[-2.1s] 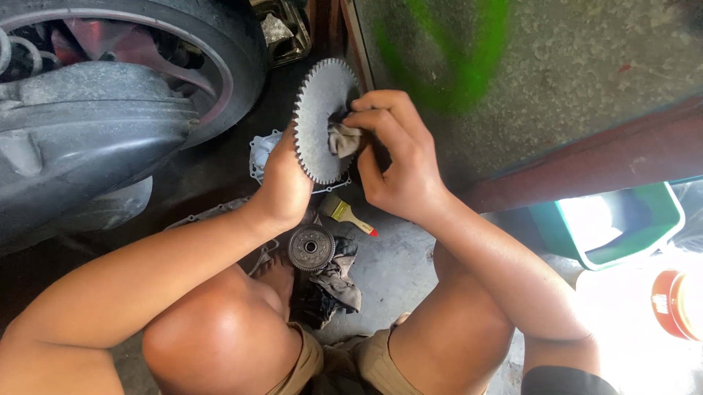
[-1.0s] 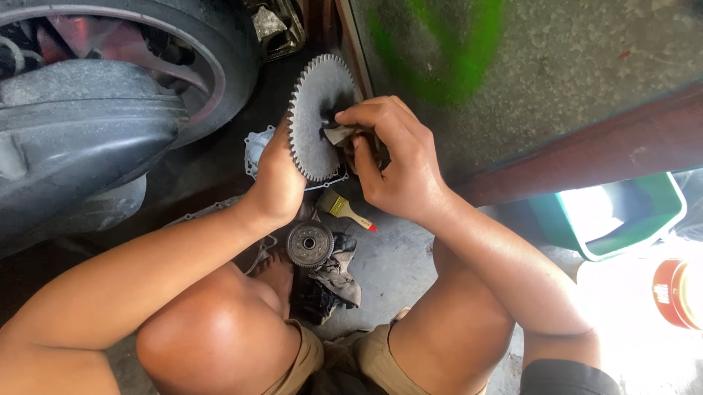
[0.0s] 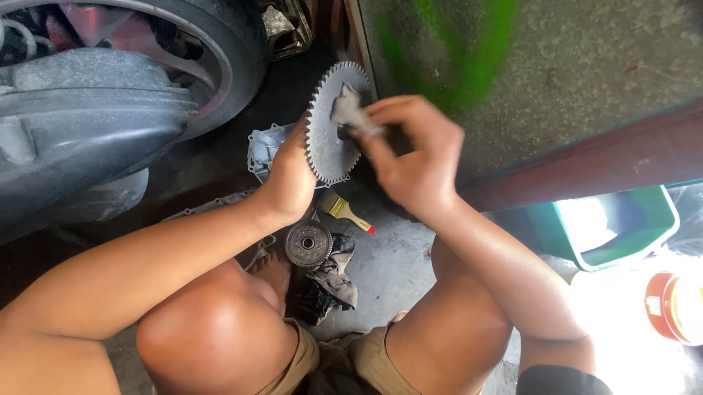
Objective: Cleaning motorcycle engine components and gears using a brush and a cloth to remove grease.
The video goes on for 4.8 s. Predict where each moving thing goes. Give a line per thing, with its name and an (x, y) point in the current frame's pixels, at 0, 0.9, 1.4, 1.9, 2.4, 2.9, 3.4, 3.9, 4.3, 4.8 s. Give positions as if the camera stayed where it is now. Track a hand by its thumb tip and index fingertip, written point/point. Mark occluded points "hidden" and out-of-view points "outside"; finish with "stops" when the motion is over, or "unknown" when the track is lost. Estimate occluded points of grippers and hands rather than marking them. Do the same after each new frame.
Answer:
large toothed metal gear: (336, 122) (351, 125) (356, 130) (331, 109) (338, 118) (334, 115) (333, 119) (340, 120) (341, 116) (334, 110)
small beige cloth: (350, 111) (356, 127) (363, 163) (356, 114) (352, 119) (349, 119) (346, 121) (352, 123) (354, 115) (353, 109)
left hand: (328, 110)/(351, 112) (341, 114)/(349, 122) (336, 123)/(352, 126) (312, 95)/(331, 119) (321, 101)/(345, 120) (332, 120)/(350, 112) (323, 101)/(327, 123) (326, 106)/(336, 126) (323, 97)/(346, 115) (312, 91)/(329, 122)
right hand: (360, 125)/(372, 127) (361, 182)/(342, 152) (355, 187)/(333, 155) (360, 140)/(346, 117) (360, 129)/(366, 128) (348, 144)/(357, 135) (337, 171)/(370, 82) (341, 179)/(381, 73) (352, 143)/(381, 68) (356, 134)/(391, 64)

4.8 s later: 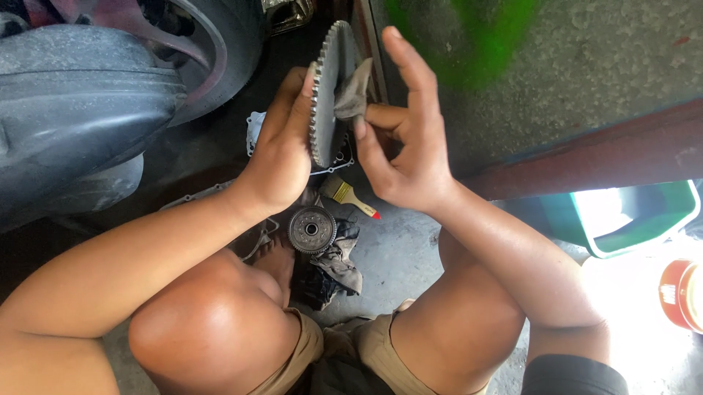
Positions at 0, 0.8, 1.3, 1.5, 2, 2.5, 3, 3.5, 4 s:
large toothed metal gear: (333, 94) (329, 91) (359, 100) (373, 95) (355, 114) (323, 121) (367, 107) (342, 129) (367, 112)
small beige cloth: (354, 92) (352, 94) (333, 106) (341, 105) (328, 114) (343, 145) (340, 118) (370, 140) (341, 126)
left hand: (307, 73)/(328, 108) (306, 77)/(326, 104) (349, 125)/(340, 99) (367, 138)/(344, 101) (333, 140)/(338, 106) (315, 84)/(343, 156) (357, 143)/(347, 88) (324, 106)/(313, 161) (360, 145)/(337, 127)
right hand: (358, 120)/(396, 40) (342, 151)/(407, 57) (372, 173)/(437, 40) (402, 188)/(466, 21) (378, 187)/(448, 82) (356, 182)/(379, 135) (380, 191)/(461, 45) (372, 191)/(426, 98) (393, 194)/(456, 49)

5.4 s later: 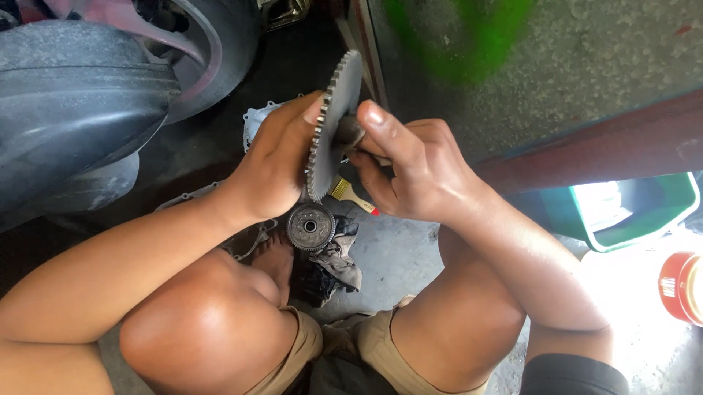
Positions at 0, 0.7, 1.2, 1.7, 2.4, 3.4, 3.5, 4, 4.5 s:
large toothed metal gear: (332, 125) (311, 111) (321, 117) hidden hidden hidden hidden hidden hidden
small beige cloth: (349, 135) (355, 101) (369, 88) (332, 118) (309, 93) (372, 83) (368, 81) (390, 72) (397, 86)
left hand: (321, 100)/(329, 143) (338, 137)/(349, 97) (343, 124)/(365, 99) unknown
right hand: (363, 144)/(375, 111) (348, 151)/(331, 144) (388, 113)/(359, 72) (346, 130)/(374, 45) (320, 146)/(318, 114) (392, 81)/(403, 79) (388, 85)/(403, 81) (403, 74)/(415, 73) (386, 80)/(415, 62)

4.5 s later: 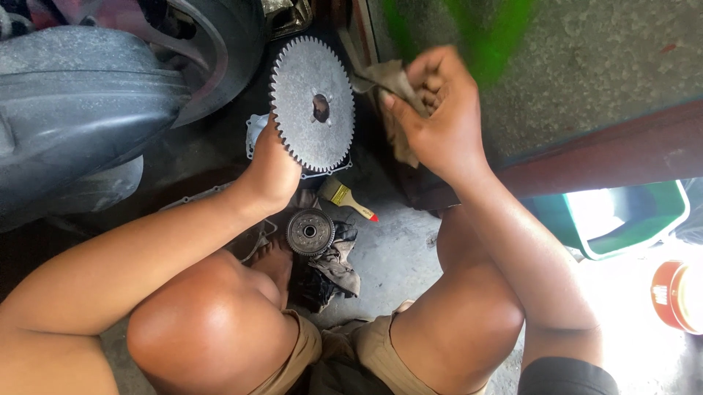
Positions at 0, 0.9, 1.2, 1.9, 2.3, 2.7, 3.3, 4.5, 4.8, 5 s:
small beige cloth: (395, 101) (415, 95) (414, 108) (337, 131) (334, 114) (306, 109) (325, 88) (298, 99) (308, 91) (292, 99)
right hand: (385, 95)/(413, 80) (413, 113)/(391, 67) (419, 129)/(394, 75) (347, 210)/(322, 144) (312, 232)/(307, 136) (300, 241)/(278, 143) (319, 217)/(293, 112) (296, 248)/(257, 135) (295, 240)/(282, 119) (292, 229)/(266, 120)

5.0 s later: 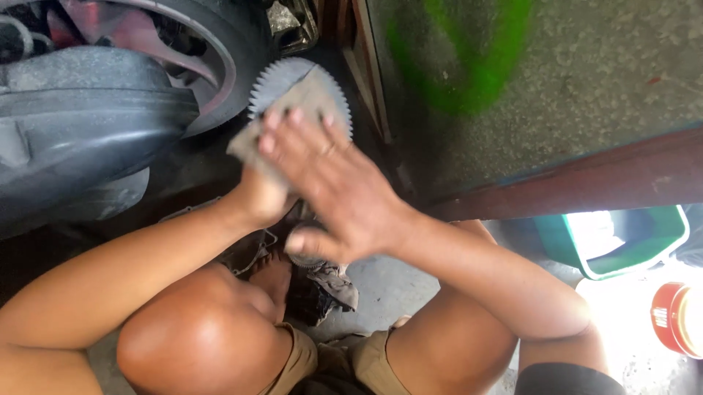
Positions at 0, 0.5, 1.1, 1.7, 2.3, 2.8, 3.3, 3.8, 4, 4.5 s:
large toothed metal gear: hidden hidden (308, 152) (311, 135) (298, 140) (315, 142) (313, 145) (314, 196) (320, 199) (323, 211)
small beige cloth: (294, 118) (302, 125) (332, 130) (339, 152) (318, 149) (339, 151) (310, 147) (319, 162) (335, 170) (342, 181)
right hand: (289, 244)/(269, 138) (341, 184)/(336, 134) (318, 198)/(312, 161) (335, 191)/(320, 165) (299, 206)/(314, 144) (334, 177)/(334, 163) (305, 209)/(302, 136) (334, 248)/(311, 174) (354, 205)/(336, 160) (350, 196)/(345, 177)

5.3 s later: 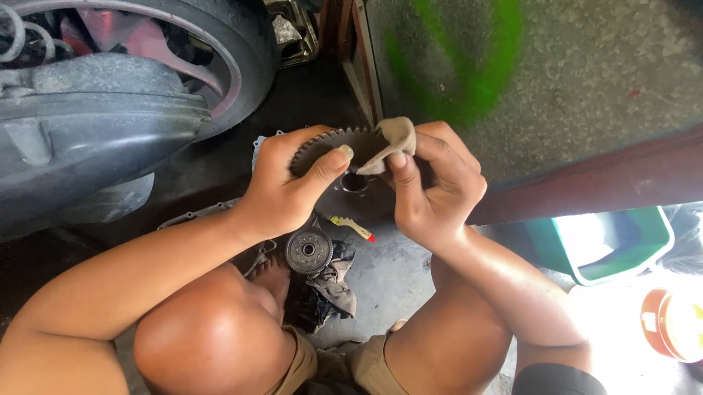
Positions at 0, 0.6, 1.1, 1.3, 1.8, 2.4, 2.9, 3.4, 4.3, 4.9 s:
large toothed metal gear: (343, 162) (326, 169) (320, 183) (322, 181) (354, 193) (334, 177) (333, 181) (327, 173) (322, 173) (339, 175)
small beige cloth: (390, 144) (379, 147) (367, 157) (356, 168) (406, 155) (376, 154) (354, 163) (358, 175) (347, 185) (339, 181)
left hand: (345, 151)/(351, 165) (322, 135)/(323, 161) (326, 148)/(328, 172) (354, 163)/(346, 192) (352, 186)/(351, 162) (321, 145)/(311, 163) (353, 166)/(350, 183) (346, 168)/(337, 189) (342, 176)/(324, 195) (315, 162)/(306, 184)
right hand: (398, 148)/(389, 142) (383, 154)/(379, 143) (368, 160)/(357, 148) (362, 169)/(348, 158) (417, 165)/(393, 165) (378, 160)/(366, 160) (358, 171)/(347, 151) (370, 168)/(358, 154) (363, 179)/(359, 183) (355, 192)/(377, 202)

